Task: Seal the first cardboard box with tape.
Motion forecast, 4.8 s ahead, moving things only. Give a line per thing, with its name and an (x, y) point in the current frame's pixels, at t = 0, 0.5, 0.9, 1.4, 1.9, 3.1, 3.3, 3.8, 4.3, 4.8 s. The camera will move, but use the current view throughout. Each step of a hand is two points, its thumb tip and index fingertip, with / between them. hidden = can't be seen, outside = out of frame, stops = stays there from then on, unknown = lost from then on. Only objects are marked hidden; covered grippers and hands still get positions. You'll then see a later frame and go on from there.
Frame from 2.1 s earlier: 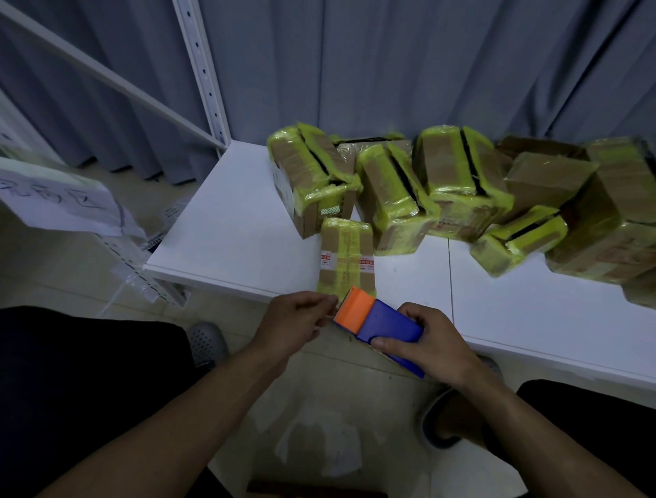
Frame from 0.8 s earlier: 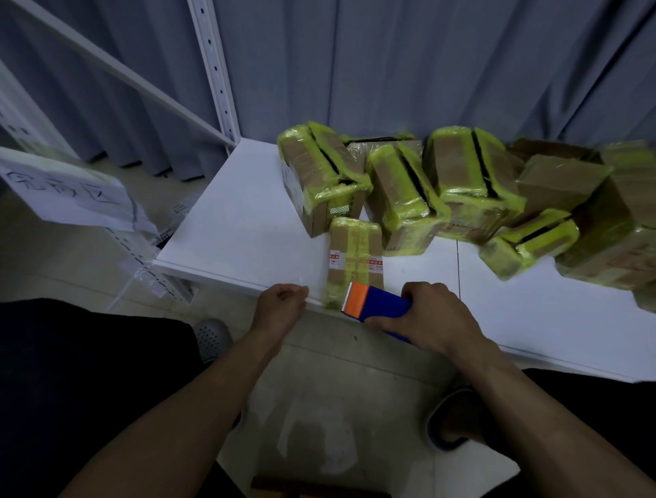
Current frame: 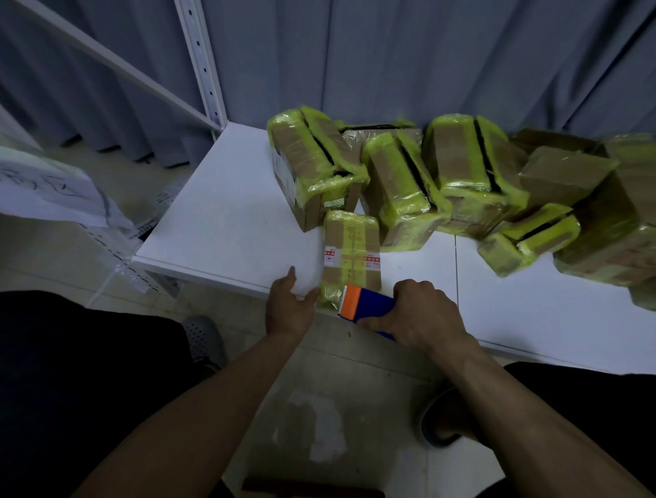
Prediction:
blue and orange tape dispenser: (376, 308) (376, 309) (378, 309) (400, 315) (391, 318) (400, 317) (401, 318) (427, 336) (400, 323) (387, 317)
left hand: (317, 288)/(298, 270) (318, 299)/(326, 277) (328, 306)/(336, 289) (325, 304)/(333, 293) (333, 324)/(342, 303) (340, 324)/(348, 306) (334, 322)/(348, 312) (333, 309)/(341, 306) (332, 309)/(345, 290) (326, 313)/(346, 295)
right hand: (358, 323)/(394, 303) (358, 323)/(396, 302) (359, 323)/(395, 302) (382, 331)/(421, 313) (375, 335)/(410, 310) (381, 333)/(419, 314) (383, 333)/(421, 318) (409, 353)/(442, 336) (379, 337)/(416, 321) (372, 328)/(404, 313)

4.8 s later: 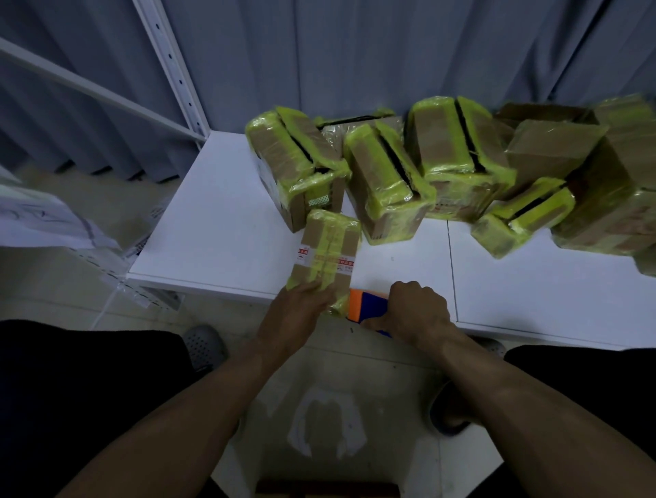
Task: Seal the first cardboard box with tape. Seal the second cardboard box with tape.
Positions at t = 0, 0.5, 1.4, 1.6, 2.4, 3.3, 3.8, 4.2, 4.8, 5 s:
blue and orange tape dispenser: (379, 310) (390, 300) (377, 248) (387, 235) (296, 80) (255, 108) (259, 102) (310, 105) (335, 161) (337, 162)
small taped cardboard box with red and white band: (326, 260) (325, 261) (308, 289) (310, 280) (209, 63) (206, 144) (225, 128) (230, 134) stops
medium yellow-taped cardboard box with white label: (296, 167) (296, 167) (296, 167) (296, 167) (296, 167) (296, 167) (296, 167) (300, 185) (291, 227) (293, 229)
left hand: (318, 312)/(336, 292) (346, 310)/(332, 281) (279, 282)/(294, 298) (266, 268)/(299, 280) (171, 55)/(194, 84) (211, 158)/(216, 156) (229, 142)/(238, 134) (284, 170)/(274, 156) (270, 220)/(267, 184) (254, 249)/(276, 188)
right hand: (364, 323)/(396, 304) (374, 313)/(410, 298) (354, 247)/(390, 265) (363, 234)/(399, 258) (269, 78)/(317, 113) (236, 110)/(270, 121) (240, 105)/(273, 121) (287, 101)/(323, 132) (310, 152)/(345, 178) (313, 151)/(345, 178)

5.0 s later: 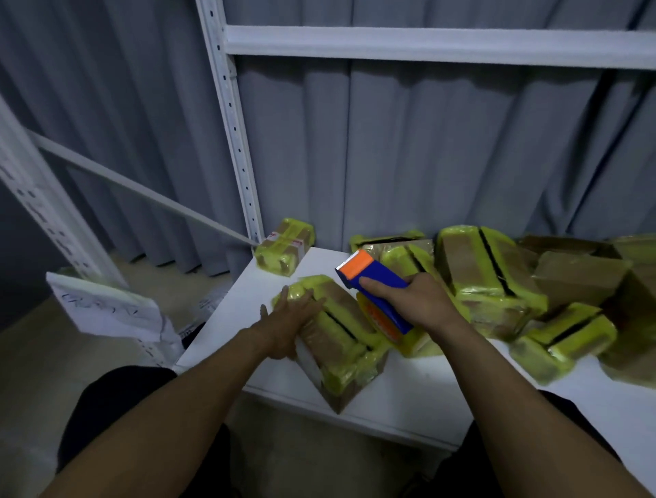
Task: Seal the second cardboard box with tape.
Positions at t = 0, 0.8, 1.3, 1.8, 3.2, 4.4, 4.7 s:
blue and orange tape dispenser: (380, 287) (368, 311) (364, 312) (352, 315) (348, 335) (355, 341) (355, 340)
medium yellow-taped cardboard box with white label: (336, 341) (357, 370) (346, 375) stops
left hand: (296, 355)/(322, 300) (307, 381)/(309, 319) (299, 365)/(297, 335) (291, 299)/(299, 301) (269, 339)/(259, 348) (300, 339)/(294, 329) (298, 343)/(300, 324)
right hand: (362, 280)/(386, 300) (344, 298)/(377, 313) (344, 294)/(379, 314) (335, 301)/(363, 322) (317, 324)/(364, 323) (343, 334)/(367, 338) (346, 323)/(369, 339)

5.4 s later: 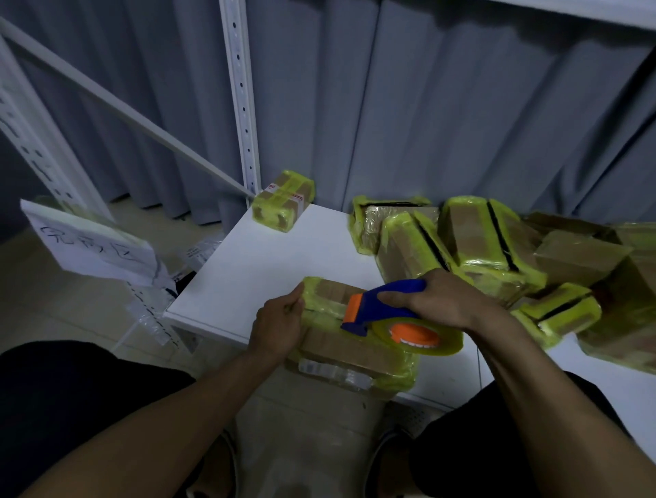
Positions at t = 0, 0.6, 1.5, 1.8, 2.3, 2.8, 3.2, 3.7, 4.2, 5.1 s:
blue and orange tape dispenser: (395, 311) (365, 304) (372, 298) (372, 298) (364, 298) (382, 307) (379, 302) (373, 317) (380, 325) (388, 351)
medium yellow-taped cardboard box with white label: (354, 338) (335, 332) (303, 315) (301, 313) (293, 308) (286, 300) (288, 291) (289, 289) (295, 289) (296, 287)
left hand: (297, 296)/(301, 284) (319, 346)/(309, 298) (286, 341)/(284, 277) (320, 358)/(302, 275) (321, 352)/(308, 288) (303, 341)/(300, 274) (337, 341)/(320, 276) (324, 332)/(325, 285) (319, 332)/(325, 286) (343, 310)/(326, 288)
right hand: (373, 290)/(406, 309) (340, 281)/(371, 283) (354, 280)/(381, 297) (351, 281)/(382, 297) (354, 279)/(376, 300) (375, 292)/(396, 313) (375, 286)/(383, 304) (356, 300)/(386, 325) (363, 307)/(391, 334) (370, 336)/(396, 358)

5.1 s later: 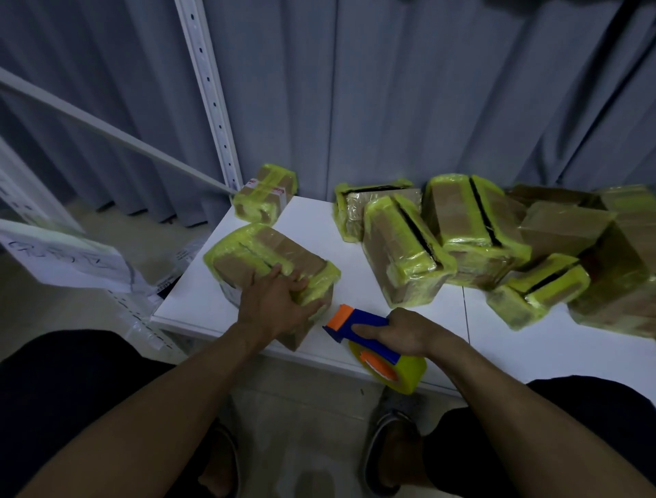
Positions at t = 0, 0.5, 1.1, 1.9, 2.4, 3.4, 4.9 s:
blue and orange tape dispenser: (371, 337) (352, 326) (347, 324) (348, 322) (349, 319) (397, 311) (359, 354)
medium yellow-taped cardboard box with white label: (272, 281) (270, 281) (270, 282) (267, 282) (267, 282) (313, 277) (321, 271)
left hand: (324, 300)/(308, 279) (314, 285)/(311, 282) (318, 292)/(307, 279) (314, 290)/(305, 278) (314, 290)/(304, 279) (312, 321)/(322, 283) (299, 328)/(302, 326)
right hand: (351, 324)/(380, 343) (333, 313)/(361, 331) (331, 319)/(364, 320) (330, 316)/(362, 316) (338, 318)/(364, 313) (391, 304)/(391, 320) (349, 373)/(362, 355)

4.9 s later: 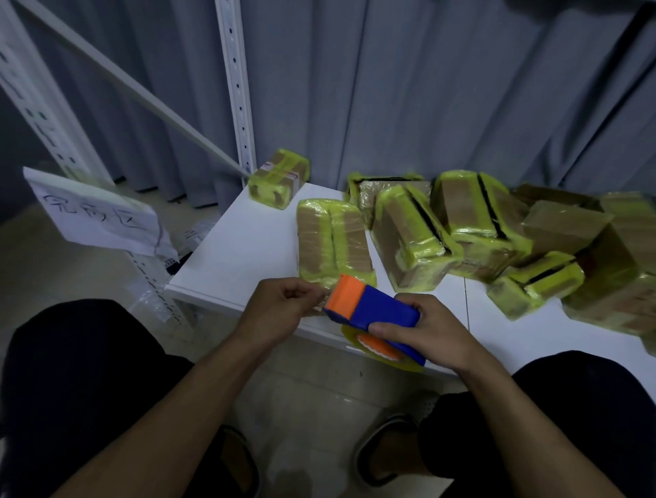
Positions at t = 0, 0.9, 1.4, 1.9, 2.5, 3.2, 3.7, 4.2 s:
blue and orange tape dispenser: (377, 316) (344, 285) (339, 279) (340, 276) (349, 282) (371, 293) (369, 293) (382, 304)
medium yellow-taped cardboard box with white label: (335, 252) (335, 252) (335, 252) (335, 252) (335, 252) (331, 260) (329, 260) (325, 268)
left hand: (321, 292)/(324, 291) (273, 281)/(271, 284) (292, 280)/(293, 280) (298, 279)/(300, 268) (313, 288)/(315, 261) (306, 309)/(323, 278) (305, 302)/(319, 282) (304, 307)/(318, 288)
right hand: (370, 330)/(379, 320) (328, 288)/(368, 282) (321, 284)/(357, 267) (323, 282)/(359, 266) (334, 287)/(369, 274) (355, 301)/(392, 284) (356, 299)/(390, 289) (366, 313)/(407, 306)

